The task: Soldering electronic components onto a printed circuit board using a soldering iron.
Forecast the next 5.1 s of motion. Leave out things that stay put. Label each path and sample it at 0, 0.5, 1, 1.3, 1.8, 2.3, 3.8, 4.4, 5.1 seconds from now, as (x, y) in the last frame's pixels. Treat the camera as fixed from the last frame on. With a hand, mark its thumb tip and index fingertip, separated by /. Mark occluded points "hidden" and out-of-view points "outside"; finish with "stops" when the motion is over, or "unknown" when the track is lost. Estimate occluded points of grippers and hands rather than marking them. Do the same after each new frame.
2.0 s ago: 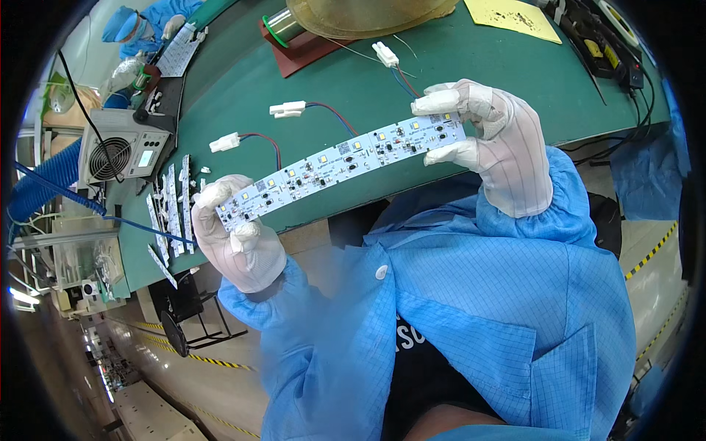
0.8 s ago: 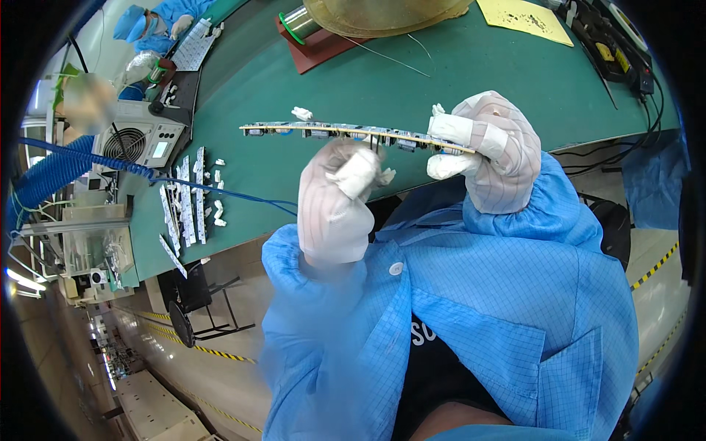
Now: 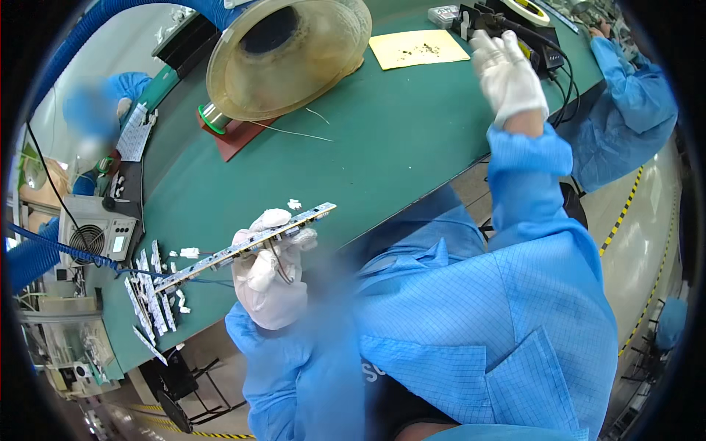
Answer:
long white LED circuit board with wired connectors: (247, 245) (260, 272) (248, 277) (245, 270) (247, 271) (253, 278) (258, 286) (261, 289) (258, 293)
black-handled soldering iron: (510, 26) (566, 60) (389, 94) (370, 98) (369, 99) (370, 97) (330, 223) (328, 226) (335, 227)
left hand: (272, 257)/(262, 236) (285, 276)/(278, 237) (276, 283)/(273, 248) (270, 268)/(265, 241) (275, 282)/(271, 241) (285, 273)/(282, 235) (287, 285)/(281, 247) (285, 276)/(275, 247) (289, 278)/(270, 236)
right hand: (511, 38)/(489, 31) (560, 51)/(556, 43) (405, 89)/(397, 82) (383, 96)/(376, 90) (384, 89)/(376, 88) (386, 87)/(381, 83) (383, 197)/(353, 188) (374, 200)/(347, 190) (385, 203)/(355, 199)

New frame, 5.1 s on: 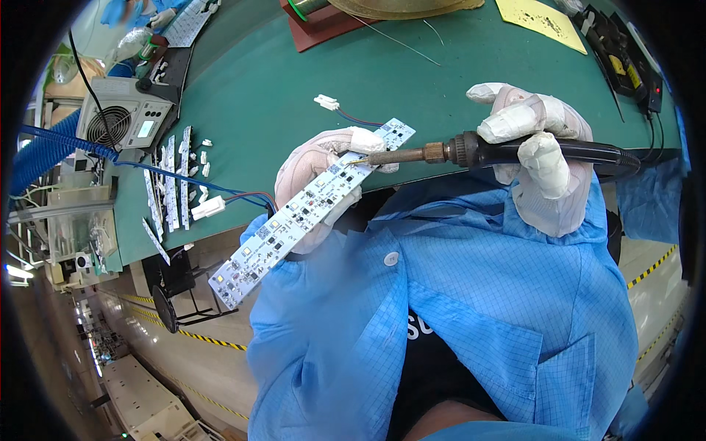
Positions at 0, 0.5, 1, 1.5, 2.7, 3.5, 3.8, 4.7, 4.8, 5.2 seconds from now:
long white LED circuit board with wired connectors: (312, 205) (315, 151) (316, 154) (343, 135) (365, 142) (367, 147) (359, 160) (327, 170) stops
black-handled soldering iron: (475, 151) (422, 83) (420, 78) (501, 65) (500, 72) (515, 76) (504, 88) (500, 176) (495, 175) (483, 170)
left hand: (361, 196)/(344, 140) (335, 163)/(341, 144) (355, 143)/(349, 123) (263, 197)/(224, 138) (301, 196)/(269, 149) (265, 197)/(250, 144) (307, 178)/(329, 121) (275, 173)/(297, 137) (282, 175)/(301, 140) (283, 175)/(294, 145)
right hand: (533, 149)/(487, 129) (434, 147)/(423, 89) (438, 120)/(424, 79) (475, 128)/(504, 102) (485, 135)/(509, 87) (470, 157)/(519, 93) (458, 167)/(506, 115) (553, 223)/(536, 134) (545, 232)/(529, 144) (523, 234)/(494, 167)

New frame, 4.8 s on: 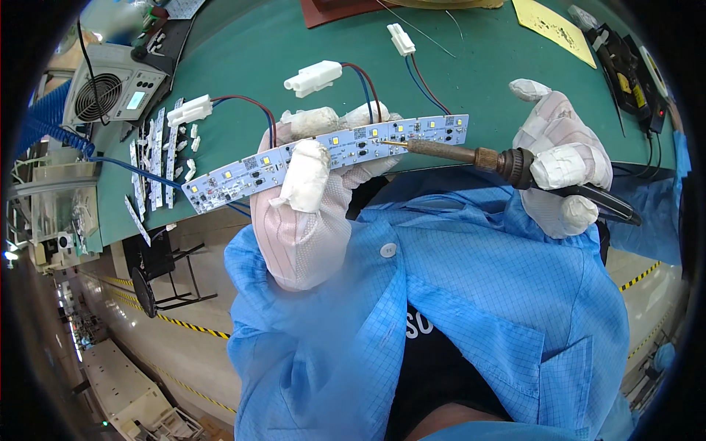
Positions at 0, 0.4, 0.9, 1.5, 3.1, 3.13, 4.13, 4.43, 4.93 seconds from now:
long white LED circuit board with wired connectors: (329, 151) (328, 154) (330, 151) (343, 134) (243, 31) stops
black-handled soldering iron: (521, 168) (506, 162) (513, 154) (494, 78) (480, 69) (484, 69) (519, 41) (480, 74) (509, 64)
long white LED circuit board with wired connectors: hidden hidden hidden hidden (57, 233) (58, 227) (353, 129) (355, 122) (373, 110)
left hand: (285, 149)/(309, 114) (284, 151)/(298, 119) (297, 144)/(318, 108) (292, 124)/(325, 99) (105, 169)/(95, 174) (101, 171)/(90, 172) (330, 107)/(350, 86) (326, 105)/(336, 76) (322, 137)/(308, 93)
right hand: (564, 229)/(559, 140) (539, 230)/(522, 159) (580, 219)/(534, 143) (465, 176)/(485, 105) (478, 114)/(482, 81) (484, 114)/(485, 81) (494, 135)/(534, 49) (456, 172)/(465, 101) (482, 130)/(511, 77)

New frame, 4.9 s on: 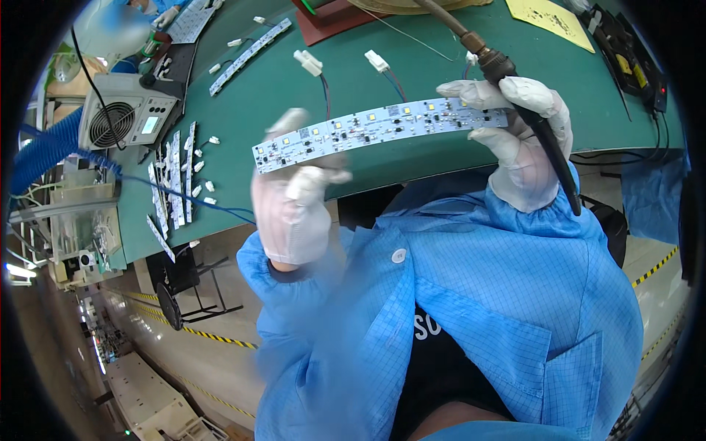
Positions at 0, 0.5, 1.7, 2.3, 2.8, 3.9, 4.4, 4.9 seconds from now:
black-handled soldering iron: (499, 69) (493, 66) (491, 58) (489, 57) (490, 60) (475, 67) (494, 71) (487, 70)
long white LED circuit board with wired connectors: (377, 126) (368, 141) (364, 143) (360, 144) (224, 67) (251, 65) stops
long white LED circuit board with wired connectors: hidden hidden hidden hidden hidden (171, 156) (257, 129) (352, 143)
left hand: (326, 160)/(312, 116) (285, 195)/(241, 162) (262, 213)/(242, 167) (251, 199)/(254, 170) (190, 132)/(174, 125) (177, 163)/(160, 163) (219, 133)/(220, 109) (307, 163)/(300, 119)
right hand: (479, 139)/(500, 84) (477, 135)/(495, 81) (484, 132)/(501, 56) (501, 110)/(497, 63) (493, 109)/(495, 68) (483, 107)/(478, 75) (470, 140)/(488, 90) (450, 146)/(477, 97)

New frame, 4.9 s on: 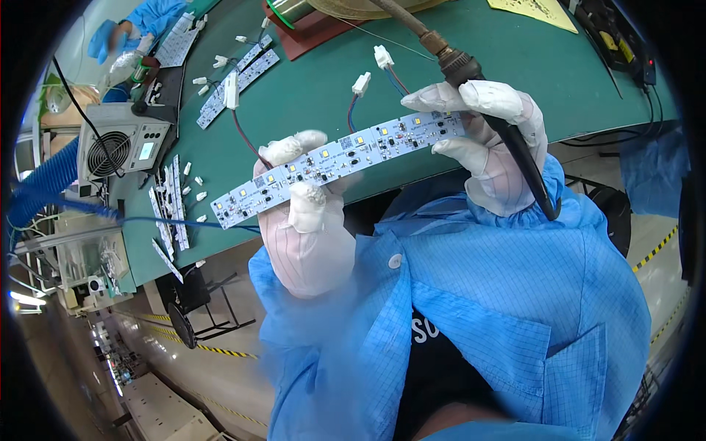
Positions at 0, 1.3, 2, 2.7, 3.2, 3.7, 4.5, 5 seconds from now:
black-handled soldering iron: (462, 71) (453, 79) (460, 67) (470, 63) (465, 60) (442, 59) (437, 73) (437, 74)
long white LED circuit board with wired connectors: (336, 160) (339, 181) (340, 169) (351, 169) (353, 162) (309, 142) (238, 93) (238, 93)
left hand: (295, 184)/(287, 140) (414, 190)/(340, 148) (281, 229)/(243, 193) (287, 231)/(251, 200) (259, 219)/(238, 193) (235, 193)/(239, 176) (187, 192)/(177, 195) (139, 195)/(138, 182)
right hand: (435, 151)/(453, 101) (444, 157)/(461, 96) (450, 141)/(463, 80) (462, 140)/(480, 71) (480, 146)/(475, 51) (442, 126)/(442, 65) (441, 130)/(437, 87) (440, 131)/(436, 91)

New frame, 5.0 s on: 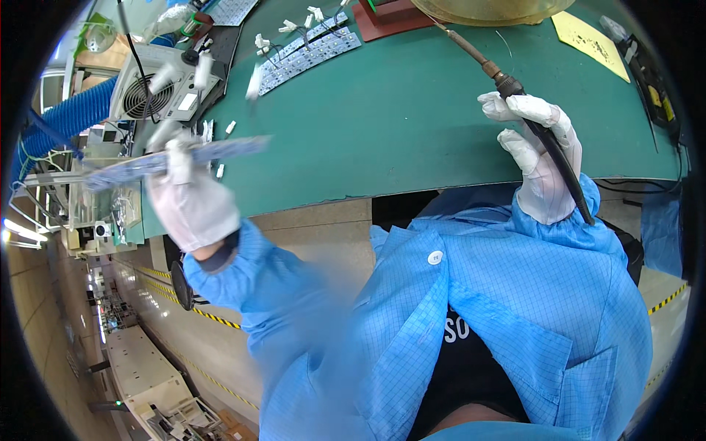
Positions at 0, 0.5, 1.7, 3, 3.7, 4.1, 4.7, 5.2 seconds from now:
black-handled soldering iron: (511, 88) (516, 98) (524, 89) (537, 83) (532, 89) (533, 89) (524, 82) (520, 90)
long white LED circuit board with wired connectors: (174, 160) (387, 144) (391, 176) (416, 154) (414, 148) (410, 147) (301, 72) (306, 70)
left hand: (183, 138)/(183, 126) (350, 131)/(377, 111) (448, 185)/(389, 142) (376, 206)/(321, 165) (356, 180)/(316, 151) (345, 176)/(308, 149) (247, 97)/(234, 91) (203, 155)/(196, 164)
right hand: (503, 140)/(508, 103) (486, 169)/(503, 126) (498, 158)/(521, 107) (517, 141)/(537, 94) (513, 147)/(532, 104) (510, 151)/(527, 106) (505, 136)/(518, 95) (503, 147)/(513, 106)

